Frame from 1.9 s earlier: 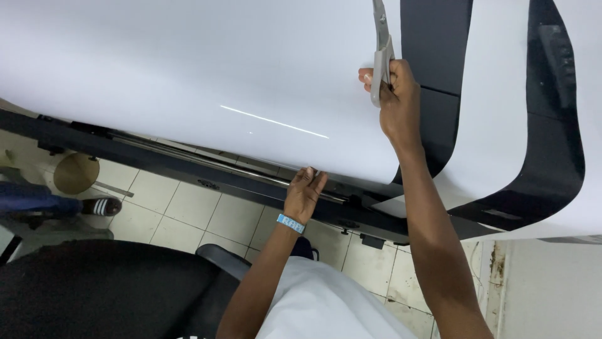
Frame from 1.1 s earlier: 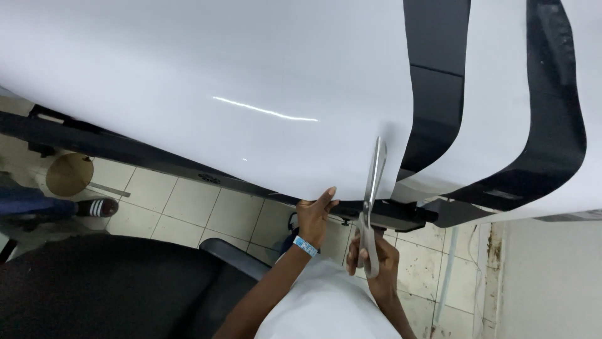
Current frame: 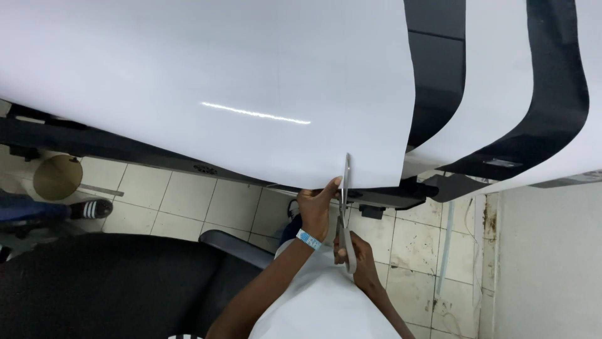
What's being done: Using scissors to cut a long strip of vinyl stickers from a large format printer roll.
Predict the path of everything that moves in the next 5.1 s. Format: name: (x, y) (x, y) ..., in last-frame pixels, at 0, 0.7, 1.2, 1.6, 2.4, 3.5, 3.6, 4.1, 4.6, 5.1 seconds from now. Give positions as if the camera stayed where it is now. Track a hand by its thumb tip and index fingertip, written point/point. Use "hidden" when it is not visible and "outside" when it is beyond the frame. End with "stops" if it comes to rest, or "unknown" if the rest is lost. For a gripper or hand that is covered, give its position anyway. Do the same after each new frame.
gray-handled scissors: (343, 214) (345, 215) (346, 216) (346, 214) (347, 206) (347, 195) (347, 194) (346, 185) (347, 177) (346, 168)
large white vinyl sticker sheet: (226, 80) (221, 83) (222, 84) (220, 84) (220, 84) (215, 84) (215, 84) (213, 84) stops
right hand: (338, 250)/(335, 246) (330, 245)/(336, 247) (330, 249)/(336, 252) (333, 245)/(337, 251) (335, 240)/(339, 245) (336, 230)/(341, 238) (336, 229)/(341, 237) (337, 221)/(342, 230) (339, 213)/(344, 222) (340, 204)/(350, 220)

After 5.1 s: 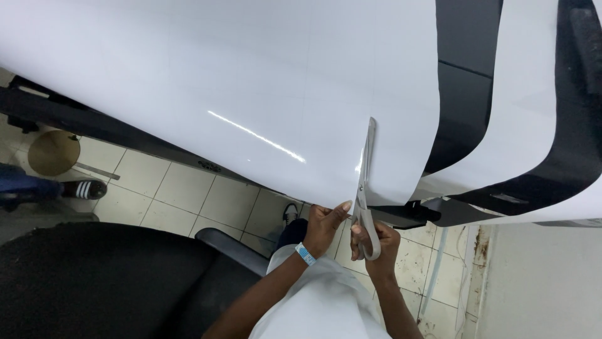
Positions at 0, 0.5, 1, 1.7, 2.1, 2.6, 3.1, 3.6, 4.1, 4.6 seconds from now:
gray-handled scissors: (362, 189) (365, 182) (372, 173) (378, 164) (382, 155) (383, 147) (383, 134) (382, 121) (384, 105) (384, 90)
large white vinyl sticker sheet: (239, 84) (239, 83) (237, 80) (237, 77) (238, 75) (236, 76) (236, 74) (234, 70) (233, 68) (231, 64)
left hand: (351, 204)/(332, 226) (346, 210)/(349, 204) (351, 207)/(330, 227) (350, 206)/(329, 224) (350, 206)/(340, 221) (346, 212)/(347, 199) (345, 212)/(347, 201) (351, 209)/(337, 225) (351, 208)/(331, 228) (350, 207)/(352, 206)
right hand: (352, 225)/(359, 242) (356, 216)/(359, 234) (377, 213)/(367, 225) (388, 199)/(378, 216) (393, 190)/(382, 207) (392, 176)/(384, 196) (393, 162)/(383, 181) (394, 146)/(384, 167) (395, 126)/(386, 149) (395, 107)/(385, 132)

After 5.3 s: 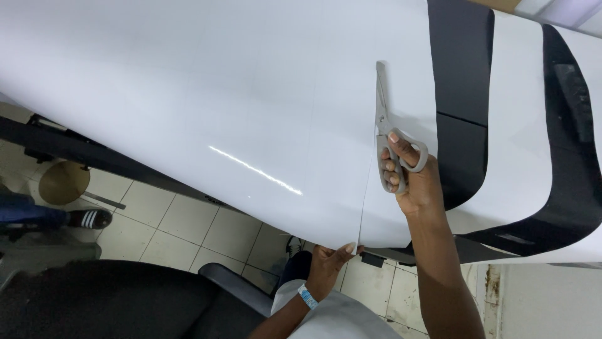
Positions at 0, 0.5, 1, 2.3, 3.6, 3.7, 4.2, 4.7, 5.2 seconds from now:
gray-handled scissors: (383, 121) (382, 108) (384, 97) (382, 91) (378, 105) (378, 105) (378, 92) (379, 73) (377, 55)
large white vinyl sticker sheet: (240, 107) (237, 105) (236, 103) (263, 41) (271, 26) stops
left hand: (353, 246)/(354, 243) (353, 246)/(354, 236) (354, 247)/(336, 268) (360, 140)/(364, 141) (353, 135)/(373, 135) (352, 136)/(372, 135) (347, 138)/(372, 134) (350, 132)/(375, 131) (348, 138)/(375, 134)
right hand: (393, 134)/(385, 155) (392, 118)/(385, 141) (389, 103)/(387, 123) (386, 111)/(377, 131) (386, 124)/(377, 144) (387, 124)/(377, 144) (387, 108)/(377, 131) (387, 89)/(381, 112) (385, 68)/(376, 96)

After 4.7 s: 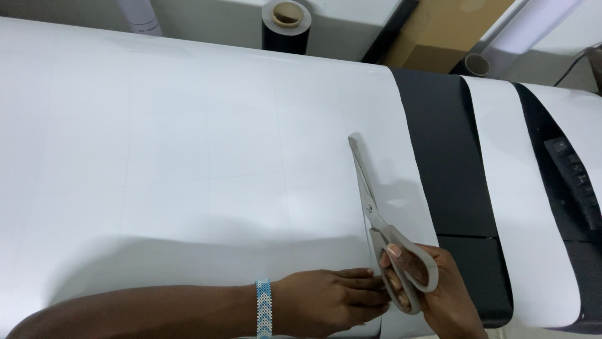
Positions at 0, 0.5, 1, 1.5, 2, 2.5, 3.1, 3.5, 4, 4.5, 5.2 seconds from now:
gray-handled scissors: (372, 213) (366, 197) (363, 185) (360, 171) (357, 159) (356, 150) (357, 151) (363, 166) (393, 246) (391, 248) (388, 243)
large white vinyl sticker sheet: (221, 184) (217, 184) (217, 184) (217, 183) (213, 184) (214, 182) (210, 186) (212, 198) (238, 209) (247, 198) (243, 191)
left hand: (360, 318)/(391, 310) (358, 322)/(390, 310) (354, 327)/(388, 314) (358, 328)/(388, 313) (359, 329)/(388, 312) (359, 329)/(389, 312) (341, 197)/(346, 190) (341, 220)/(348, 168) (370, 320)/(378, 262) (375, 298)/(384, 294) (357, 332)/(389, 290)
right hand: (390, 241)/(387, 268) (383, 222)/(378, 253) (381, 209)/(374, 235) (377, 192)/(372, 220) (371, 177)/(368, 205) (369, 167)/(365, 193) (364, 174)/(363, 193) (368, 188)/(365, 207) (395, 280)/(392, 302) (402, 284)/(388, 301) (400, 280)/(387, 295)

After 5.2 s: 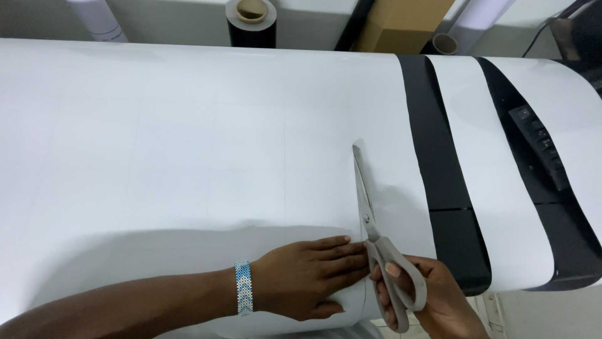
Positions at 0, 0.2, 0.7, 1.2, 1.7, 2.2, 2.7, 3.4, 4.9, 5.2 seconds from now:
gray-handled scissors: (369, 225) (368, 225) (369, 225) (369, 221) (368, 209) (366, 196) (364, 185) (360, 170) (353, 140) (354, 139)
large white vinyl sticker sheet: (216, 188) (216, 188) (216, 184) (216, 185) (215, 185) (213, 184) (210, 185) (209, 185) (203, 185) (200, 186)
right hand: (383, 259)/(372, 275) (383, 259)/(371, 278) (381, 260)/(374, 280) (382, 257)/(374, 274) (379, 243)/(372, 263) (382, 227)/(372, 247) (379, 212)/(371, 233) (375, 193)/(367, 215) (368, 158)/(357, 180) (366, 156)/(357, 180)

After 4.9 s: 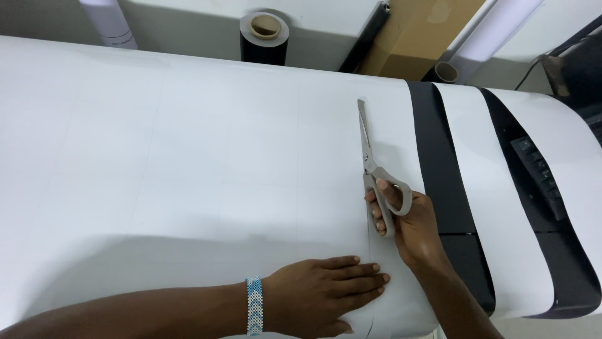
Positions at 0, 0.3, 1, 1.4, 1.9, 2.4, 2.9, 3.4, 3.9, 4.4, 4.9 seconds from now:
gray-handled scissors: (368, 161) (369, 160) (374, 161) (376, 168) (384, 217) (383, 214) (381, 211) (381, 211) (380, 207) (381, 201) (380, 191)
large white vinyl sticker sheet: (219, 198) (217, 198) (216, 204) (216, 218) (222, 235) (224, 220) (222, 212) (225, 207) (229, 201) stops
left hand: (352, 330)/(385, 290) (353, 331)/(385, 290) (342, 245)/(369, 222) (347, 260)/(369, 233) (356, 329)/(378, 295) (360, 271)/(380, 264) (356, 298)/(377, 271) stops
right hand: (382, 180)/(369, 201) (380, 178)/(369, 201) (384, 179)/(375, 196) (385, 188)/(375, 206) (391, 241)/(377, 261) (393, 236)/(379, 257) (393, 236)/(377, 251) (396, 235)/(375, 253) (397, 231)/(379, 253) (398, 222)/(379, 244) (396, 211)/(379, 233)

